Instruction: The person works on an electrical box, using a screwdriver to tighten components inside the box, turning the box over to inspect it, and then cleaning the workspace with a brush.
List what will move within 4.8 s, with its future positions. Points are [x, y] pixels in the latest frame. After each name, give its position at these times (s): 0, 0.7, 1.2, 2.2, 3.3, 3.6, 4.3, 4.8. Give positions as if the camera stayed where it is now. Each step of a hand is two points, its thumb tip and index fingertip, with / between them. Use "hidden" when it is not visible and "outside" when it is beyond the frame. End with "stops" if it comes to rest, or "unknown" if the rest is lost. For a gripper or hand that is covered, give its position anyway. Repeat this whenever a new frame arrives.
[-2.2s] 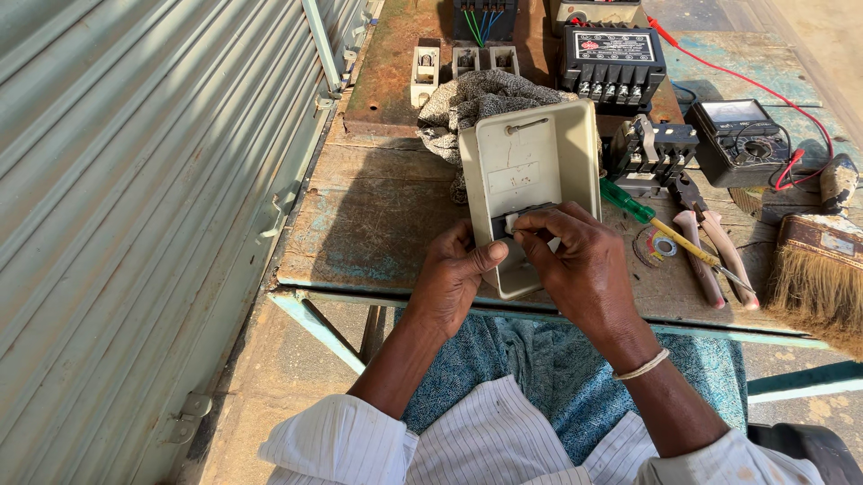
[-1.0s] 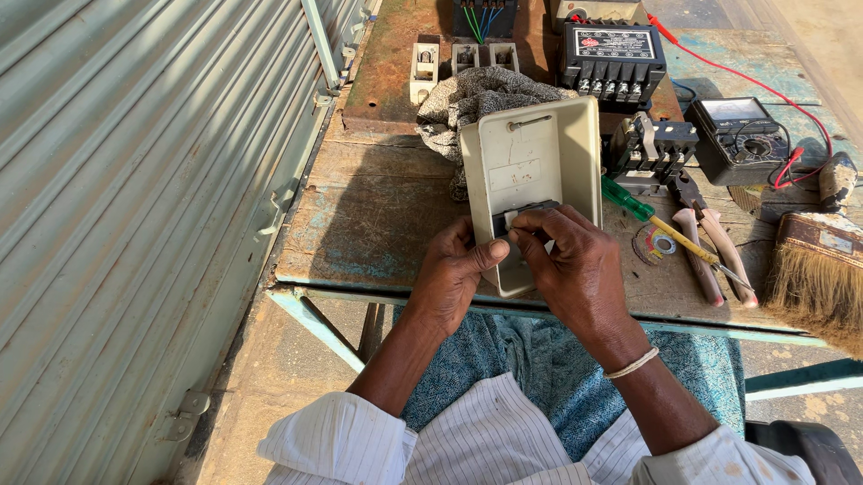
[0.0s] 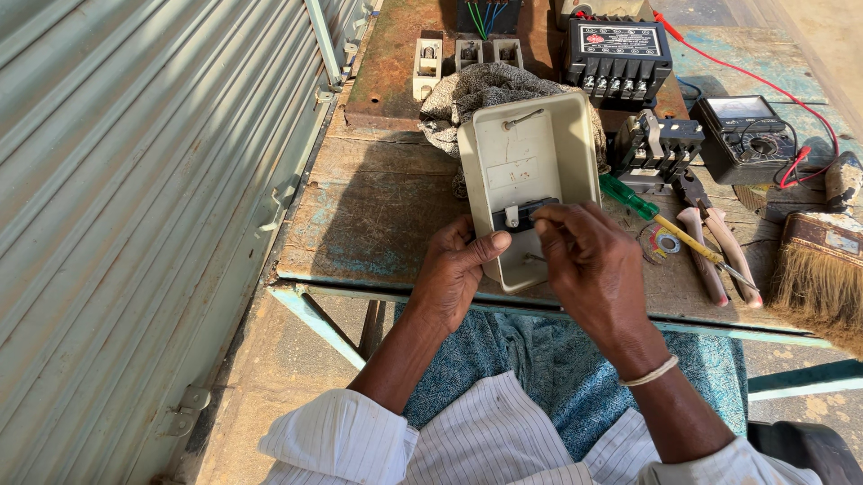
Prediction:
green-handled screwdriver with yellow shaft: [658, 217] [659, 218] [729, 181] [646, 172] [629, 207] [632, 205] [639, 175] [648, 154]
right hand: [542, 230]/[541, 219] [665, 229]/[672, 224] [675, 191]/[654, 192] [578, 186]/[578, 187] [566, 212]/[559, 201] [572, 212]/[562, 202] [573, 192]/[574, 187] [587, 173]/[583, 178]

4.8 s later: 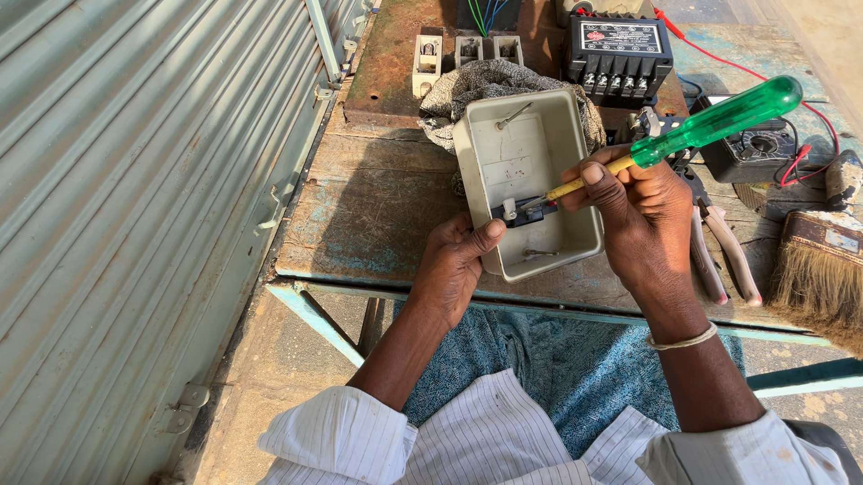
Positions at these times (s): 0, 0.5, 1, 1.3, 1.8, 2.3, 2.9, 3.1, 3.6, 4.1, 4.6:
green-handled screwdriver with yellow shaft: [650, 151] [646, 148] [627, 171] [623, 181] [621, 172] [629, 172] [630, 163] [617, 170] [610, 185] [617, 162] [621, 173]
right hand: [588, 170]/[584, 176] [583, 167]/[580, 172] [554, 189]/[576, 176] [542, 198]/[569, 186] [540, 193]/[564, 191] [542, 198]/[562, 199] [543, 187]/[559, 182] [535, 194]/[547, 189] [535, 195]/[555, 179] [546, 191]/[546, 185] [544, 196]/[555, 182]

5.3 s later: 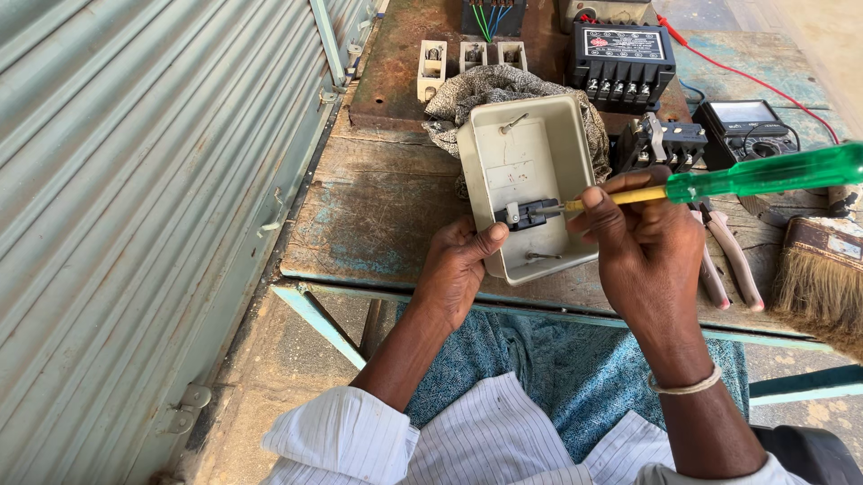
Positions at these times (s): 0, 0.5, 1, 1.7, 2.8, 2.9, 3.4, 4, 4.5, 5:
green-handled screwdriver with yellow shaft: [688, 189] [661, 200] [644, 200] [625, 214] [623, 197] [625, 202] [626, 193] [627, 193] [615, 195] [616, 193]
right hand: [589, 193]/[599, 195] [570, 207]/[582, 199] [559, 208]/[569, 206] [549, 215]/[560, 199] [539, 205]/[559, 210] [540, 209]/[563, 219] [548, 214]/[571, 229] [552, 203]/[561, 185] [544, 211]/[547, 203] [542, 206]/[552, 199]

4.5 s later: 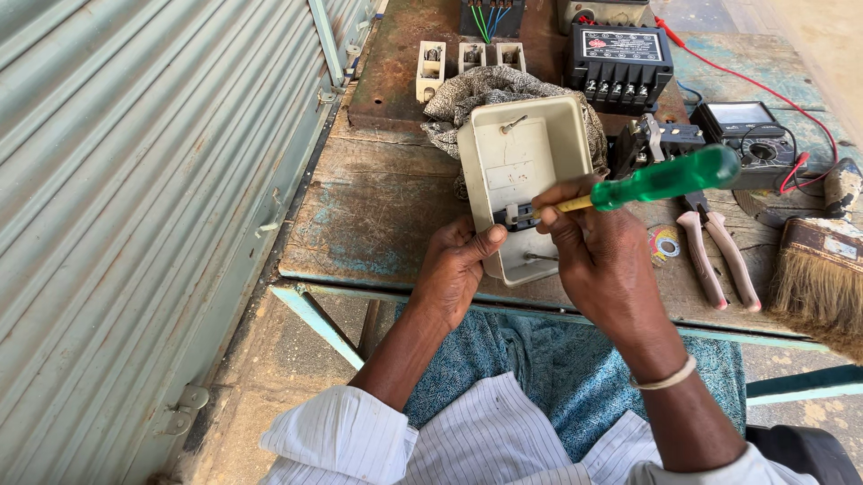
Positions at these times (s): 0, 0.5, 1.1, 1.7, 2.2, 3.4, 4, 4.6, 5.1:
cream electrical box cover: [527, 189] [526, 188] [526, 190] [527, 189] [527, 190] [490, 173] stops
green-handled screwdriver with yellow shaft: [614, 194] [614, 192] [613, 197] [613, 205] [619, 200] [640, 223] [544, 303] [547, 299] [555, 292]
left hand: [497, 228]/[506, 220] [495, 228]/[502, 221] [496, 231]/[505, 219] [494, 229]/[502, 220] [494, 229]/[504, 221] [462, 245]/[457, 197] stops
right hand: [542, 211]/[545, 202] [540, 205]/[551, 198] [535, 205]/[558, 211] [542, 215]/[544, 195] [540, 210]/[543, 207] [623, 247]/[639, 211] [568, 323]/[528, 310] [541, 318]/[543, 273] [552, 307]/[552, 277]

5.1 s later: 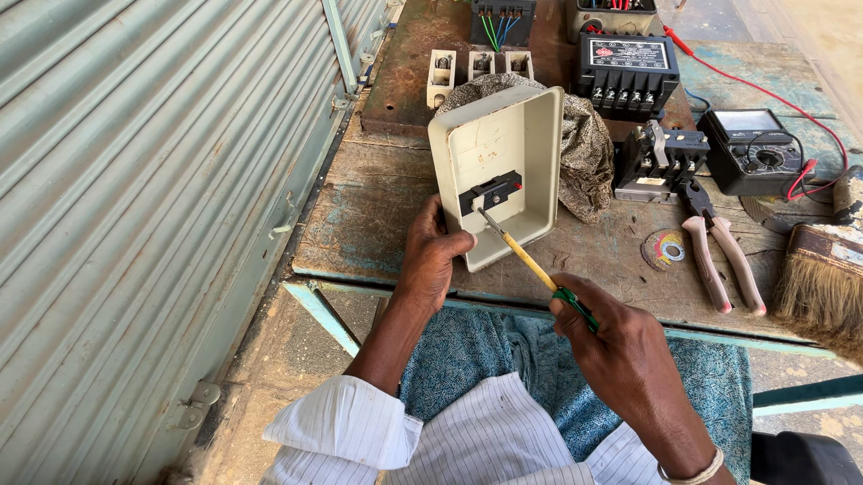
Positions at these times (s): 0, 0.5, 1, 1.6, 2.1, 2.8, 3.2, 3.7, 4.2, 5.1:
cream electrical box cover: [496, 176] [499, 176] [501, 178] [502, 178] [507, 180] [502, 181] [502, 183] [513, 191] [519, 191] [520, 191]
green-handled screwdriver with yellow shaft: [560, 292] [570, 280] [570, 280] [562, 289] [560, 289] [568, 293] [643, 259] [635, 239] stops
left hand: [470, 242]/[466, 200] [469, 242]/[466, 198] [470, 245]/[465, 196] [468, 247]/[462, 196] [469, 250]/[463, 195] [469, 247]/[464, 198] [476, 251]/[463, 199] [478, 262]/[468, 204] [486, 257]/[476, 206] [483, 252]/[475, 205]
right hand: [557, 307]/[557, 279] [569, 292]/[572, 268] [567, 297]/[576, 270] [561, 302]/[565, 277] [555, 302]/[561, 275] [567, 306]/[567, 286] [648, 280]/[651, 261] [554, 263]/[573, 226] [511, 269]/[524, 247] [511, 269]/[522, 251]

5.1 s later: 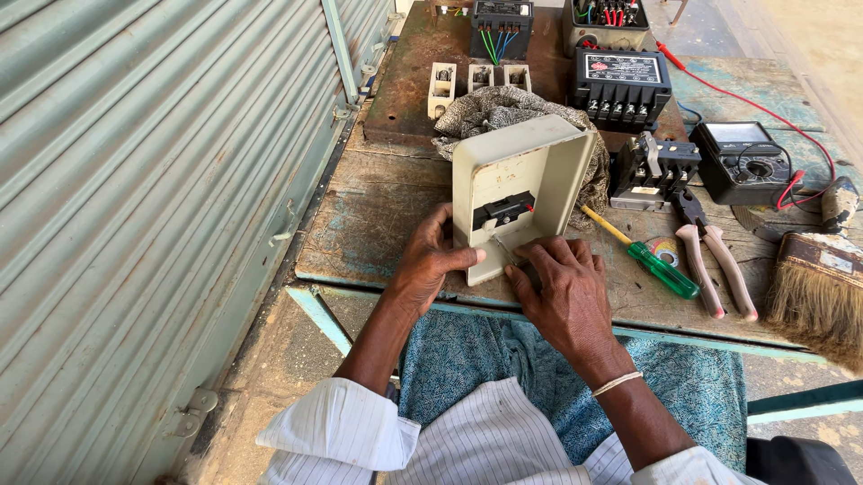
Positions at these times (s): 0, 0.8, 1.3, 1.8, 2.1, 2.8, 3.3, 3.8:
cream electrical box cover: [519, 197] [518, 196] [516, 197] [499, 201] [481, 202] [531, 215] [542, 215] [533, 207]
wide worn paintbrush: [823, 272] [823, 272] [823, 272] [823, 272] [823, 272] [807, 275] outside [624, 261]
left hand: [483, 256]/[475, 210] [480, 253]/[476, 209] [478, 248]/[472, 209] [456, 243]/[459, 210] [449, 233]/[455, 216] [483, 234]/[485, 214] [493, 232]/[495, 210] [491, 234]/[490, 212]
right hand: [510, 273]/[521, 256] [507, 272]/[520, 256] [506, 273]/[518, 255] [666, 223]/[671, 222] [600, 213]/[609, 192] [773, 252]/outside [842, 220]/[840, 211] [591, 279]/[599, 244]

